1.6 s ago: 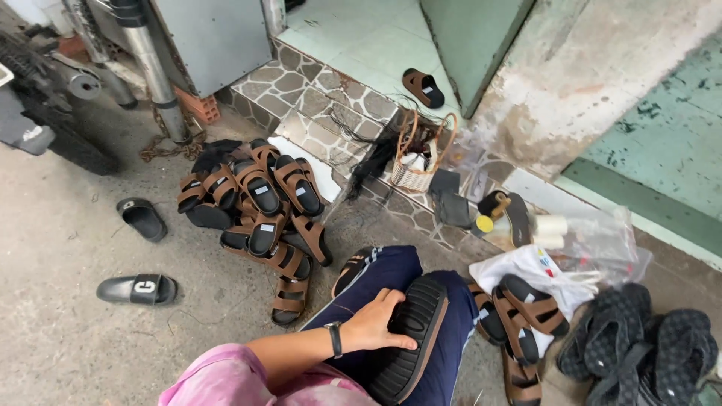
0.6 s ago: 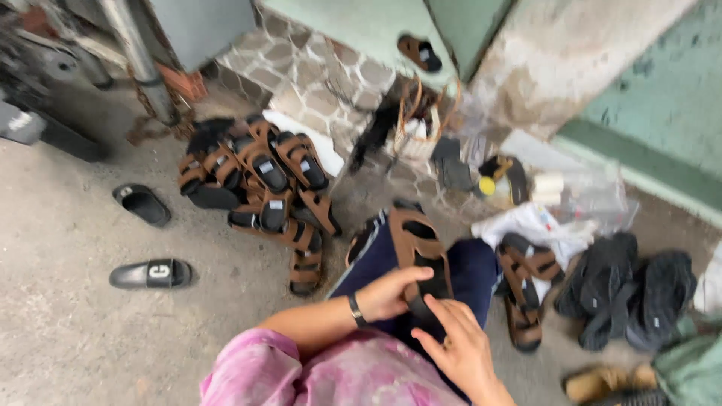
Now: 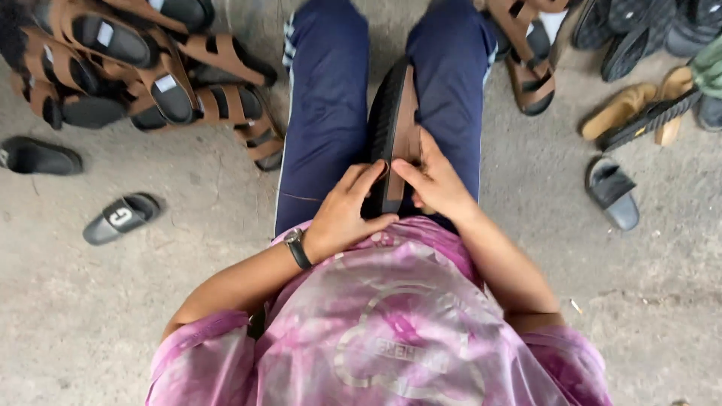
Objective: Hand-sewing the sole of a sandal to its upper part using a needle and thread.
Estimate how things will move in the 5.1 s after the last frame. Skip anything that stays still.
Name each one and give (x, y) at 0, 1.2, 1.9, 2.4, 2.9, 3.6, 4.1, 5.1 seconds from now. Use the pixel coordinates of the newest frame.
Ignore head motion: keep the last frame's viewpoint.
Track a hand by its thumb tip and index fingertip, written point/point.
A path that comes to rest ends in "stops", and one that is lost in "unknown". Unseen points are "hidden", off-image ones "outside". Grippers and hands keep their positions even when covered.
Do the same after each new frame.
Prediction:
brown sandal with black sole: (395, 135) (393, 125) (392, 124) (392, 128) (394, 124) stops
sewing awl needle: hidden (400, 192) (406, 202) (395, 200) (397, 198) (400, 195) (399, 201) (426, 197)
brown thread: (302, 198) (302, 198) (297, 208) (310, 207) (439, 200) (310, 202) (310, 202) (322, 195)
left hand: (394, 219)/(383, 161) (399, 213)/(387, 156) (365, 201)/(369, 201) (380, 218)/(370, 223) (373, 204)/(375, 186) (391, 210)/(386, 167) (391, 213)/(380, 174) (396, 205)/(399, 211)
right hand: (399, 163)/(410, 130) (439, 199)/(402, 187) (408, 214)/(408, 192) (401, 213)/(397, 196) (701, 177)/outside (431, 202)/(401, 188) (402, 213)/(404, 194) (422, 222)/(415, 188)

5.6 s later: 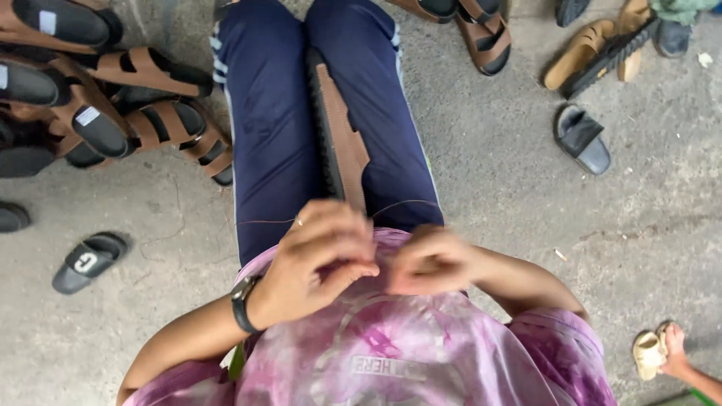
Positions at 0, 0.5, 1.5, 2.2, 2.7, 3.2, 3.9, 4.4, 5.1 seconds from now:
brown sandal with black sole: (340, 138) (335, 128) (329, 115) (316, 122) (315, 113) (321, 117) (321, 116) (325, 109) (325, 105)
sewing awl needle: (390, 215) (388, 217) hidden (365, 205) hidden hidden hidden (390, 204) (373, 200)
brown thread: (389, 208) (261, 223) (271, 196) (334, 216) (381, 191) (386, 206) (392, 202) (328, 168) (331, 133)
left hand: (377, 260)/(369, 243) (344, 217)/(324, 234) (351, 214)/(337, 175) (339, 218)/(326, 218) (359, 205)/(357, 187) (366, 228)/(347, 229) (350, 218)/(336, 207) (319, 108)/(334, 136) (353, 202)/(338, 168)
right hand: (394, 278)/(399, 276) (391, 236)/(376, 192) (392, 203)/(358, 193) (370, 217)/(370, 197) (418, 206)/(383, 193) (400, 220)/(388, 216) (412, 216)/(391, 191) (385, 211)/(371, 206) (398, 196)/(364, 185)

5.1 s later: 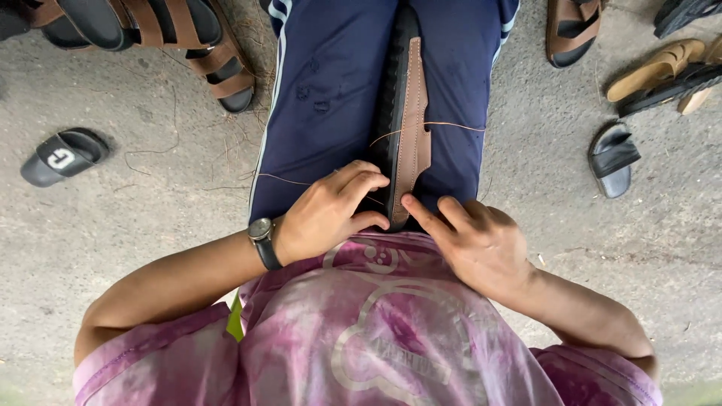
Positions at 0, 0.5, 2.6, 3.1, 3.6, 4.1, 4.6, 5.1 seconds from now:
sewing awl needle: (412, 219) (399, 210) hidden (435, 230) (416, 208) (410, 206) (405, 204) hidden
brown thread: (389, 134) (388, 142) (428, 218) (381, 193) (305, 144) (305, 144) (369, 213) (422, 209)
left hand: (393, 219)/(387, 179) (375, 238)/(368, 239) (386, 232)/(349, 218) (385, 92)/(384, 140) (400, 239)/(390, 165) (398, 223)/(397, 159) (380, 225)/(372, 221) (399, 217)/(401, 194)
right hand: (442, 224)/(409, 202) (401, 224)/(403, 206) (634, 210)/(623, 195) (424, 229)/(410, 219) (448, 218)/(424, 201) (445, 219)/(416, 197) (409, 217)/(415, 200) (482, 224)/(445, 205)

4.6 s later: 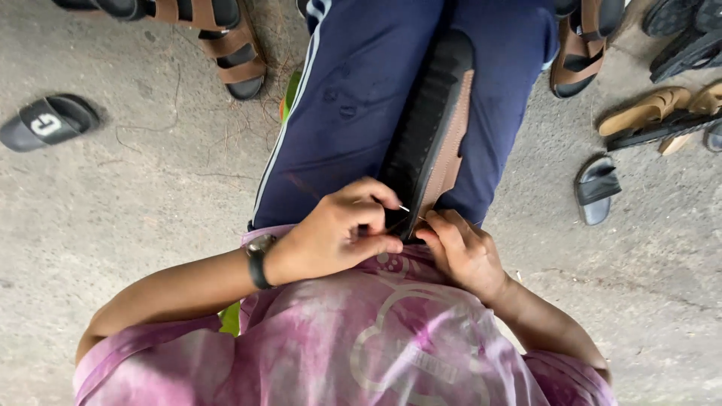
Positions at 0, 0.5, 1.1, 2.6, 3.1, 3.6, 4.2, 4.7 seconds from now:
brown sandal with black sole: (432, 133) (433, 136) (433, 153) (433, 138) (433, 144) (433, 146) (437, 152) (435, 152)
sewing awl needle: (417, 215) hidden hidden (413, 214) (415, 224) (434, 237) (447, 241) (477, 241)
brown thread: (395, 224) (443, 225) (449, 227) (314, 178) (286, 213) (323, 207) (345, 209) (344, 206)
left hand: (398, 236)/(390, 231) (413, 229)/(419, 207) (408, 277)/(407, 246) (413, 235)/(416, 178) (391, 223)/(386, 199) (418, 255)/(415, 253) (434, 260)/(431, 255) (439, 256)/(431, 250)
right hand: (420, 228)/(427, 213) (492, 244)/(461, 222) (684, 355)/(696, 328) (429, 227)/(418, 207) (418, 238)/(421, 218) (459, 249)/(443, 241) (456, 248)/(454, 241) (467, 259)/(481, 236)

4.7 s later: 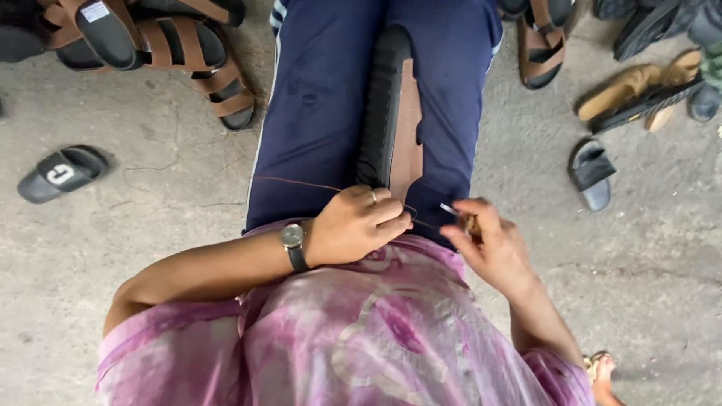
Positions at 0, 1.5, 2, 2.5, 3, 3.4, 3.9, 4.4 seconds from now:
brown sandal with black sole: (393, 126) (393, 140) (397, 129) (393, 116) (400, 114) (394, 110) (393, 110) (396, 116)
sewing awl needle: (455, 213) (456, 220) (422, 208) (394, 185) (390, 185) (396, 188) hidden hidden
brown thread: (316, 185) (413, 207) (365, 148) (364, 175) (364, 175) (257, 168) (411, 179) (419, 190)
left hand: (411, 222)/(406, 220) (383, 225)/(372, 190) (370, 85)/(388, 101) (376, 209)/(375, 125) (384, 207)/(387, 131) (358, 196)/(363, 196) (391, 194)/(403, 186) (390, 218)/(374, 173)
right hand: (449, 233)/(458, 208) (462, 242)/(455, 205) (406, 209)/(396, 203) (424, 192)/(396, 177) (403, 194)/(399, 177) (398, 201)/(406, 185) (456, 214)/(426, 197) (626, 174)/(603, 173)

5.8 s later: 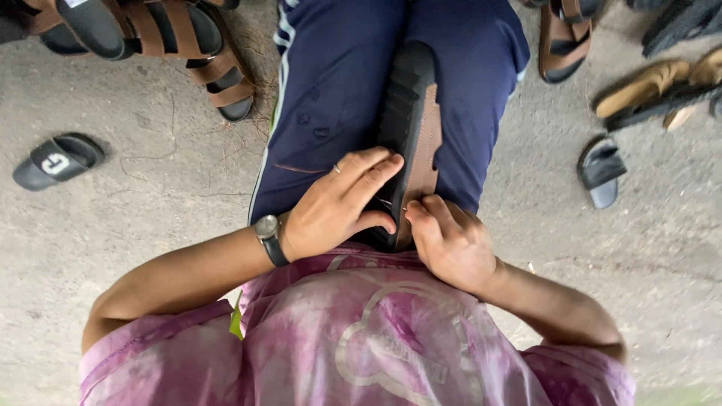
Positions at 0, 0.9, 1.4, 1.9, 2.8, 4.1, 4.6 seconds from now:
brown sandal with black sole: (411, 144) (409, 150) (407, 150) (411, 157) (409, 149) (410, 141) (398, 158)
sewing awl needle: (402, 209) (426, 224) (459, 232) (447, 234) (404, 204) (433, 214) (546, 180)
brown thread: (299, 169) (312, 204) (425, 226) (390, 172) (293, 161) (317, 202) (437, 203)
left hand: (397, 229)/(399, 163) (411, 243)/(410, 233) (395, 232)/(360, 222) (392, 72)/(371, 128) (398, 215)/(389, 168) (416, 229)/(417, 229) (387, 251)/(380, 204)
right hand: (413, 216)/(410, 199) (453, 227)/(437, 221) (473, 250)/(460, 197) (432, 226)/(420, 220) (419, 212)/(413, 198) (462, 221)/(449, 219) (551, 222)/(542, 215)

